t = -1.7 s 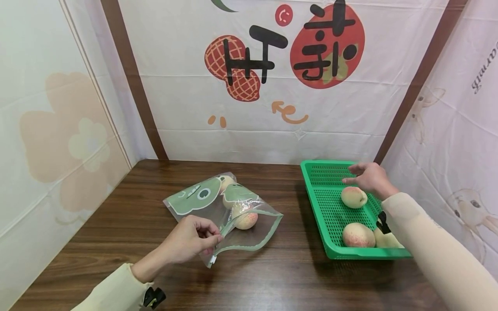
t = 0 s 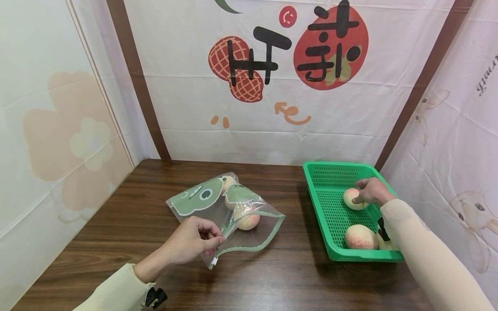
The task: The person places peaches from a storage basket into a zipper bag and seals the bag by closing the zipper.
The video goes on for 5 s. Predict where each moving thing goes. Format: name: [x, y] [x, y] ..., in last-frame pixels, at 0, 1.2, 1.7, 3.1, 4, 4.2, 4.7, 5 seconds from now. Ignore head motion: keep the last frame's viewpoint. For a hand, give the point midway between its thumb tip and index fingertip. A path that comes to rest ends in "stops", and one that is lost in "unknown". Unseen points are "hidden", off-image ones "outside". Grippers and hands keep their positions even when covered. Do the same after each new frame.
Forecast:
pale yellow peach: [356, 200] [355, 200] [356, 198] [345, 184] [328, 189] [323, 192] [309, 204] [302, 212]
right hand: [344, 192] [346, 197] [347, 194] [337, 181] [321, 186] [316, 189] [302, 200] [296, 208]

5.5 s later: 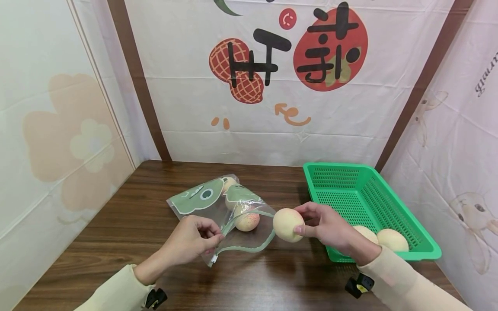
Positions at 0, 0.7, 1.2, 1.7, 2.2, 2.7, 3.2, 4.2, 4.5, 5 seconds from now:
pale yellow peach: [289, 225] [271, 236] [252, 238] [237, 238] [229, 225] [225, 221] [221, 207] stops
right hand: [281, 221] [263, 232] [245, 234] [229, 235] [223, 227] [222, 226] [221, 228] [232, 230] [241, 228] [254, 218]

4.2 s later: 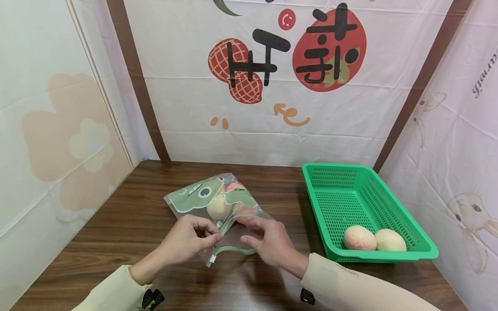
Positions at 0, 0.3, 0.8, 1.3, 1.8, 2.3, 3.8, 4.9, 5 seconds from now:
right hand: [231, 230] [240, 227] [252, 217] [270, 205] [286, 200] [298, 200] [341, 227] [345, 236] [344, 235]

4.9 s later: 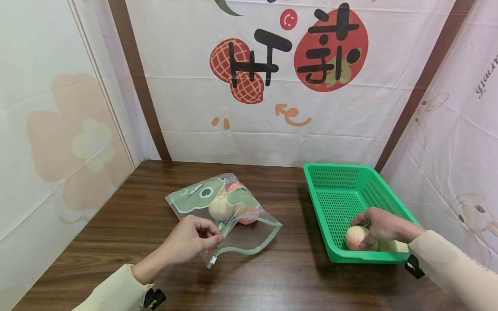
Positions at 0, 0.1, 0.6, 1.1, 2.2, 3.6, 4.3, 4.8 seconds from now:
pink and yellow peach: [360, 238] [359, 238] [353, 229] [349, 217] [326, 210] [291, 231] [276, 237] [264, 241]
right hand: [346, 237] [345, 236] [338, 227] [336, 212] [316, 204] [282, 225] [269, 231] [257, 237]

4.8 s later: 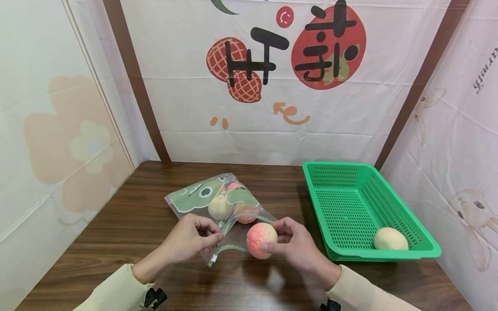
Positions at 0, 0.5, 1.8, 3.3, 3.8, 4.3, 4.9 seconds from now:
pink and yellow peach: [262, 240] [250, 240] [233, 222] [228, 222] stops
right hand: [256, 236] [243, 236] [223, 221] [221, 221] [228, 225] [242, 229] [258, 222]

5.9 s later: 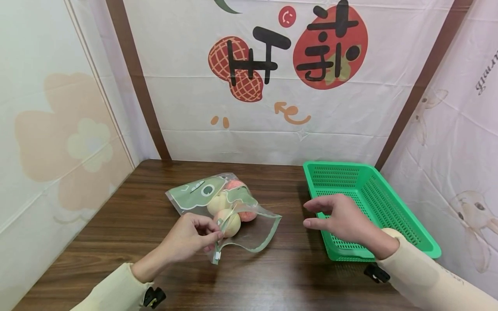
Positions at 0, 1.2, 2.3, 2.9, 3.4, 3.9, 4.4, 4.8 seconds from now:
pale yellow peach: [392, 235] [392, 235] [392, 235] [388, 240] [388, 240] [388, 240] [387, 240] [379, 234]
right hand: [293, 214] [344, 216] [371, 229] [376, 233] [376, 239] [376, 240] [374, 238] [367, 229]

